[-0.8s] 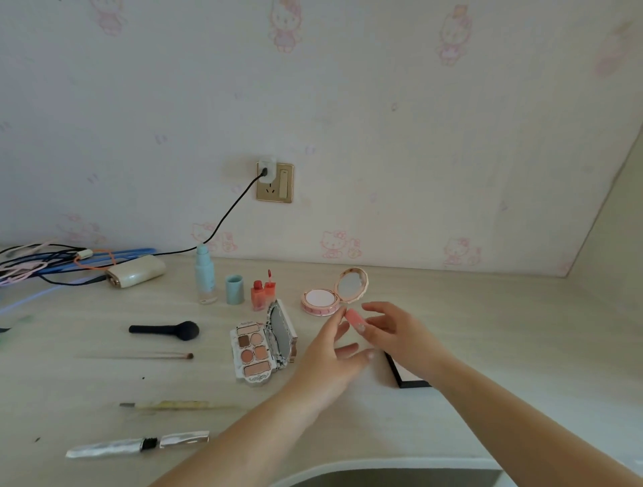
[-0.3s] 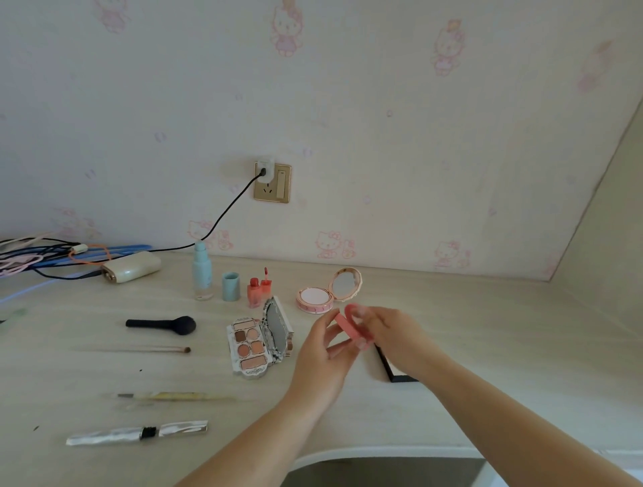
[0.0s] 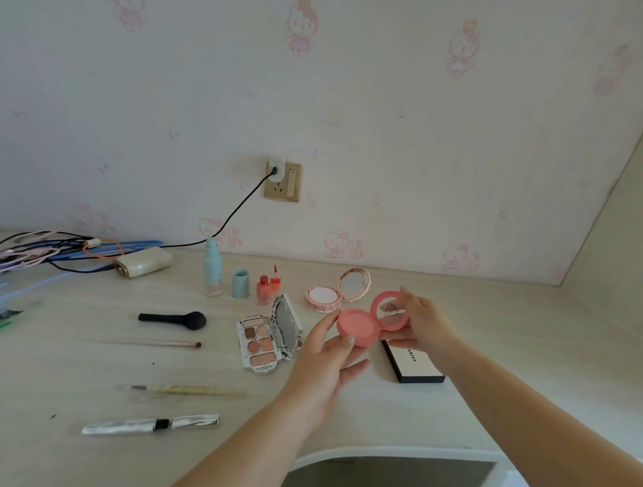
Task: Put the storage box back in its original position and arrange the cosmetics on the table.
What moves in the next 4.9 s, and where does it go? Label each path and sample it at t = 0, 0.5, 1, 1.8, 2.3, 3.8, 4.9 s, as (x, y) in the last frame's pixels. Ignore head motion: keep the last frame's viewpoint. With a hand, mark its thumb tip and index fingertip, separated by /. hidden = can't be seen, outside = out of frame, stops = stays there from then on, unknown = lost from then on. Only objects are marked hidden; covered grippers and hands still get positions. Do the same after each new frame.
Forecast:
round pink blush compact: (370, 321) (351, 331) (345, 340) stops
square black and cream contour palette: (412, 362) (412, 362) (412, 362) (413, 352) (435, 352) (445, 327) (437, 331)
left hand: (356, 339)/(348, 313) (355, 351)/(320, 325) (340, 358)/(321, 322) (401, 381)/(424, 350) (414, 345)/(428, 352) (423, 343)/(429, 336) (430, 334)/(411, 320)
right hand: (398, 288)/(382, 311) (375, 294)/(365, 319) (364, 306)/(360, 324) (396, 360)/(411, 359) (429, 355)/(426, 361) (472, 326)/(456, 322) (469, 327)/(469, 343)

